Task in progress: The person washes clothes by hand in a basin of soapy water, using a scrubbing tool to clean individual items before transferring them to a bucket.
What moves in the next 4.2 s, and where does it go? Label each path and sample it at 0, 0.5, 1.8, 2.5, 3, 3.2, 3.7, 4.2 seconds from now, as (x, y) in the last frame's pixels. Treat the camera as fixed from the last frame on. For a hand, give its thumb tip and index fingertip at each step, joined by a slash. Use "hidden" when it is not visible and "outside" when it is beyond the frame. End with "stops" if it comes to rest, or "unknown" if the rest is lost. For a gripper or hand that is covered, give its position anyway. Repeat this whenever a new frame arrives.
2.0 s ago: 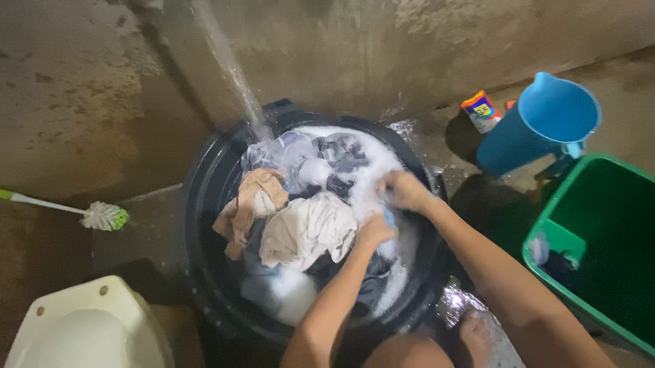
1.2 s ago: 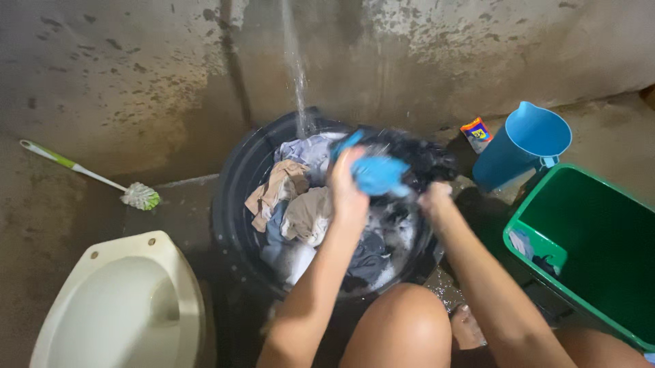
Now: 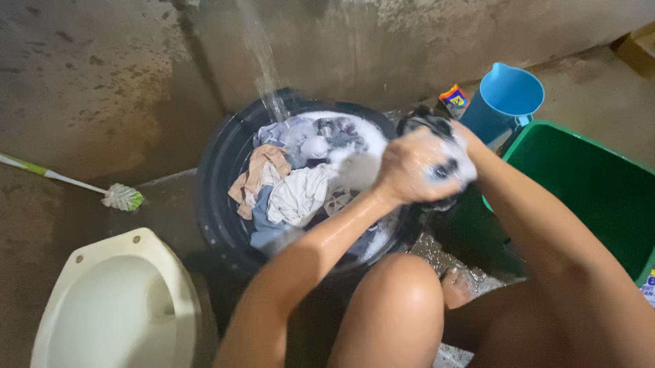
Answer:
black garment with blue patch and white lettering: (434, 151) (398, 175) (526, 215) stops
small gray garment: (338, 133) (338, 133) (338, 133) (356, 160) (375, 159) (355, 170) (362, 209) (349, 176)
left hand: (456, 176)/(450, 159) (447, 234)/(443, 213) (376, 138)/(371, 120) (359, 161)/(360, 169) (357, 145)/(361, 142) (322, 155)/(323, 159) (362, 193)/(350, 183) (345, 185)/(340, 181)
right hand: (414, 124)/(405, 127) (396, 153)/(397, 150) (407, 142)/(403, 139) (369, 170)/(368, 174) (377, 134)/(371, 149) (371, 170)/(382, 153) (382, 221)/(385, 218) (347, 163)/(342, 161)

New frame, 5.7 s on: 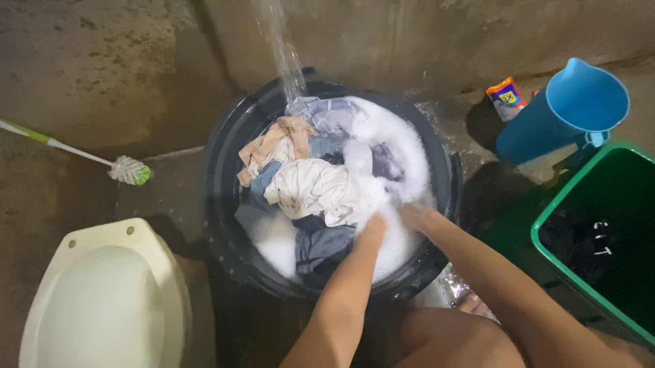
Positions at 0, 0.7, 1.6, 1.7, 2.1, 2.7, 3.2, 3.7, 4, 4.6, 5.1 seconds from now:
small gray garment: (392, 202) (432, 153) (408, 166) (409, 160) (429, 161) (599, 213) (610, 252) stops
dark purple garment: (386, 160) (386, 160) (386, 160) (386, 160) (386, 160) (386, 160) (386, 160) (406, 216) (461, 203) (416, 186) (403, 183)
left hand: (386, 213)/(377, 198) (431, 146)/(430, 125) (440, 191)/(435, 184) (434, 189)/(430, 187) (438, 190)/(439, 197) (573, 210)/(578, 188) (409, 192)/(410, 167) (413, 196)/(409, 190) (480, 156)/(466, 166) (396, 173)/(392, 152) (394, 158)/(386, 149)
right hand: (405, 223)/(404, 212) (439, 126)/(427, 123) (388, 182)/(389, 172) (383, 172)/(386, 166) (409, 148)/(416, 167) (583, 181)/(642, 165) (455, 168)/(456, 159) (425, 167)/(423, 181) (447, 144)/(416, 154) (434, 136)/(431, 131) (447, 160)/(447, 147)

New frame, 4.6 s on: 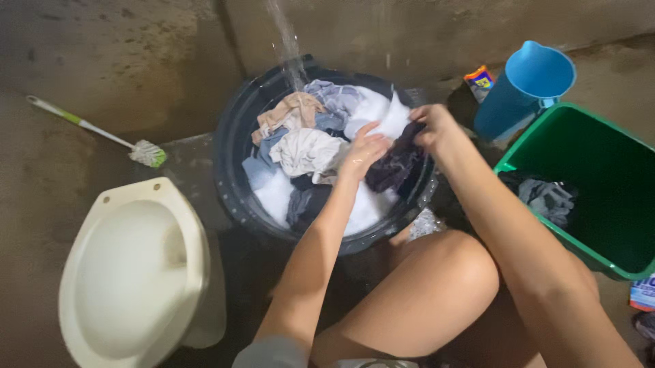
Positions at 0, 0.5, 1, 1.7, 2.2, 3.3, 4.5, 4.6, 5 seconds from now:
dark purple garment: (397, 158) (383, 147) (402, 140) (377, 175) (383, 164) (388, 136) (386, 193) (383, 175) (392, 123)
left hand: (379, 144)/(376, 128) (376, 127)/(369, 120) (359, 114)/(357, 108) (387, 187)/(371, 161) (387, 113)/(392, 117) (361, 122)/(363, 120) (379, 195)/(368, 173) (378, 195)/(367, 176) (373, 174)/(361, 167)
right hand: (411, 115)/(408, 111) (417, 124)/(417, 116) (431, 87)/(424, 92) (416, 141)/(409, 134) (396, 183)/(393, 150) (442, 70)/(432, 77) (391, 194)/(390, 193) (380, 181)/(380, 181) (409, 68)/(404, 78)

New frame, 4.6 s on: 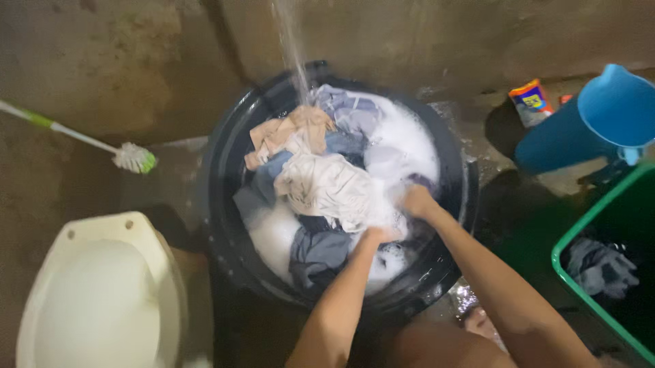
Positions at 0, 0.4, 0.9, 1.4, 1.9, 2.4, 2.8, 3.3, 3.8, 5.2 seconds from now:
dark purple garment: (411, 202) (431, 152) (429, 194) (433, 175) (443, 145) (438, 181) (408, 195) (426, 189) (412, 179) (423, 198)
left hand: (404, 227)/(391, 201) (399, 202)/(386, 190) (466, 186)/(451, 174) (418, 146)/(427, 148) (370, 172)/(377, 167) (418, 174)/(412, 150) (375, 147)/(374, 157) (389, 191)/(378, 152) (396, 233)/(398, 204) (392, 216)/(399, 154)
right hand: (407, 210)/(407, 210) (471, 99)/(460, 110) (446, 181)/(438, 181) (412, 217)/(408, 194) (515, 97)/(478, 96) (446, 154)/(429, 159) (443, 181)/(445, 166) (499, 143)/(495, 134) (413, 228)/(409, 203) (468, 187)/(478, 156)

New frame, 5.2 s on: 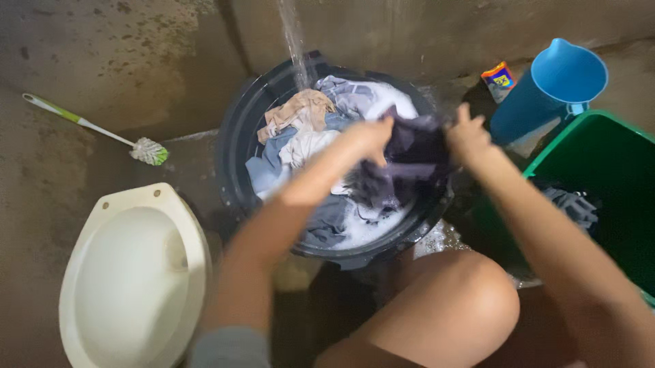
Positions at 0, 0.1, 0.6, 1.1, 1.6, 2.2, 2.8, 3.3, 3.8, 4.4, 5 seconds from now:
dark purple garment: (407, 158) (409, 168) (397, 188) (406, 173) (415, 160) (410, 163) (396, 144) (398, 156) (403, 145) (416, 134) (404, 145)
left hand: (382, 172)/(384, 121) (394, 194)/(392, 146) (384, 202)/(379, 189) (397, 176)/(396, 173) (396, 142)/(399, 147) (393, 156)/(384, 130) (375, 81)/(375, 79) (375, 104)/(381, 105) (395, 148)/(400, 153) (388, 128)/(394, 133) (399, 124)/(404, 129)
right hand: (444, 147)/(450, 122) (431, 177)/(432, 153) (404, 196)/(402, 184) (409, 159)/(403, 158) (414, 144)/(420, 120) (410, 139)/(407, 126) (423, 137)/(415, 142) (439, 148)/(440, 144) (413, 116)/(404, 120) (437, 107)/(427, 111) (426, 136)/(420, 126)

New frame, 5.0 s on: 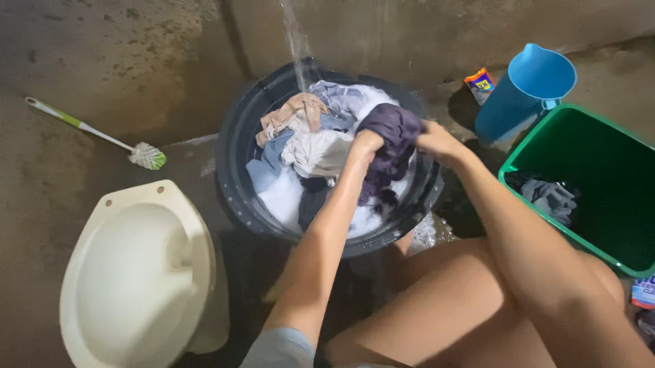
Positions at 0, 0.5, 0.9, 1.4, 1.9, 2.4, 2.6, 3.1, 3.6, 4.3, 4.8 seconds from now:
dark purple garment: (390, 143) (382, 147) (380, 144) (393, 130) (388, 146) (386, 146) (385, 133) (385, 169) (378, 173) (398, 123) (403, 123)
left hand: (385, 124)/(390, 129) (383, 131)/(387, 133) (360, 122)/(361, 123) (396, 157)/(397, 148) (393, 157)/(392, 156) (381, 91)/(384, 100) (390, 97)/(385, 89) (389, 197)/(371, 153) (373, 199)/(358, 173) (400, 98)/(386, 80) (355, 141)/(381, 142)
right hand: (409, 133)/(404, 125) (394, 157)/(391, 140) (400, 123)/(393, 127) (414, 121)/(409, 124) (392, 128)/(384, 131) (400, 159)/(406, 135) (404, 136)/(396, 112) (407, 185)/(399, 163) (389, 205)/(381, 185) (390, 180)/(381, 150) (416, 95)/(406, 97)

